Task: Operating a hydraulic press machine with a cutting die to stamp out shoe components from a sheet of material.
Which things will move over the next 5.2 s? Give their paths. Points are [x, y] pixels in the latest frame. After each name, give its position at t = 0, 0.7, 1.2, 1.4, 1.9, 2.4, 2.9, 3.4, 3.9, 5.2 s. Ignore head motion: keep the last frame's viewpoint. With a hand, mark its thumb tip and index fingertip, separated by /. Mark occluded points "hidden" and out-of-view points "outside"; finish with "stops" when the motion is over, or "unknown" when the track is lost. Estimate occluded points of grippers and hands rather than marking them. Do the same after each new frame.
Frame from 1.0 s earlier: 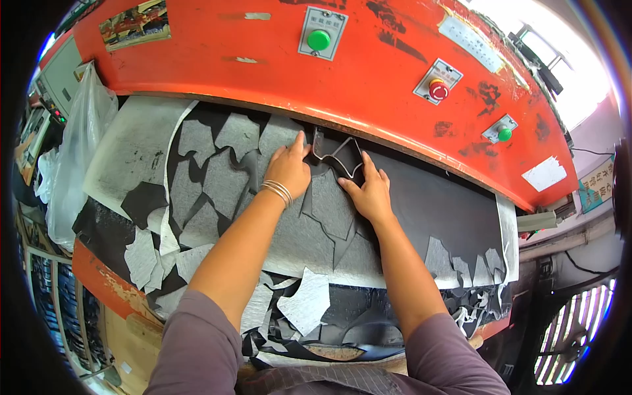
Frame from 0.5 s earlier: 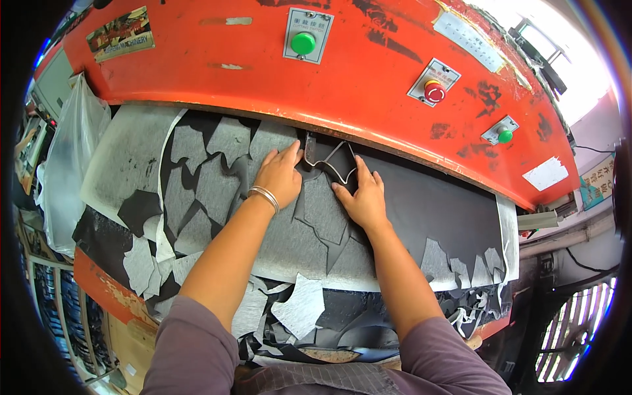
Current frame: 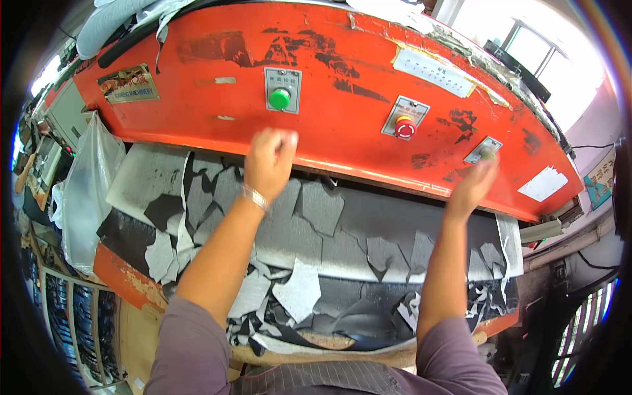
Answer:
metal cutting die: [326, 182] [326, 182] [326, 182] [326, 182] [313, 182] [408, 266] [421, 272] [365, 212] [365, 209] [357, 199]
light grey cut piece: [297, 290] [309, 292] [236, 298] [233, 302] [244, 301] [229, 285] stops
dark cut piece: hidden hidden hidden hidden hidden [293, 288] [305, 292] stops
left hand: [294, 139]/[292, 140] [305, 300]/[297, 277] [227, 302]/[221, 289] [207, 294]/[199, 282] [257, 303]/[252, 291] [306, 265]/[279, 228] [266, 285]/[247, 277] [334, 239]/[333, 216] [336, 231]/[336, 201] [335, 222]/[336, 194]
right hand: [476, 161]/[488, 151] [316, 378]/[321, 358] [318, 375]/[324, 360] [322, 312]/[326, 298] [309, 208]/[322, 201] [389, 285]/[399, 284] [429, 268]/[427, 264] [389, 220]/[391, 209] [372, 242]/[385, 204] [370, 224]/[386, 191]

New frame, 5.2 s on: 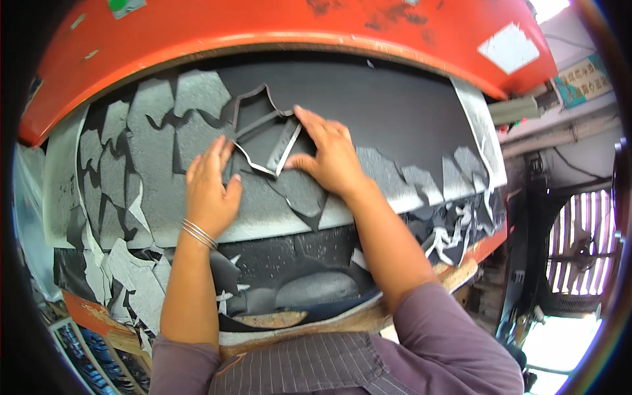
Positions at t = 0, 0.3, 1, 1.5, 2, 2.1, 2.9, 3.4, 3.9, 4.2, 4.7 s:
metal cutting die: [265, 131] [254, 124] [293, 133] [288, 133] [272, 129] [270, 138] [270, 138] [270, 138] [283, 119] [290, 197] [319, 143]
dark cut piece: hidden hidden hidden hidden hidden hidden hidden hidden hidden [267, 233] [266, 295]
left hand: [233, 179]/[221, 139] [229, 172]/[220, 132] [241, 189]/[233, 158] [243, 190]/[233, 159] [237, 189]/[226, 159] [227, 190]/[215, 163] [292, 355]/[284, 350] [289, 356]/[280, 352] [253, 229]/[237, 224] [288, 267]/[267, 210] [259, 251]/[256, 239]
right hand: [285, 166]/[298, 109] [283, 158]/[296, 103] [306, 184]/[299, 138] [302, 182]/[293, 134] [296, 185]/[292, 125] [310, 184]/[324, 115] [321, 352]/[317, 334] [317, 359]/[310, 344] [238, 155]/[259, 134] [285, 247]/[277, 240] [345, 190]/[339, 180]

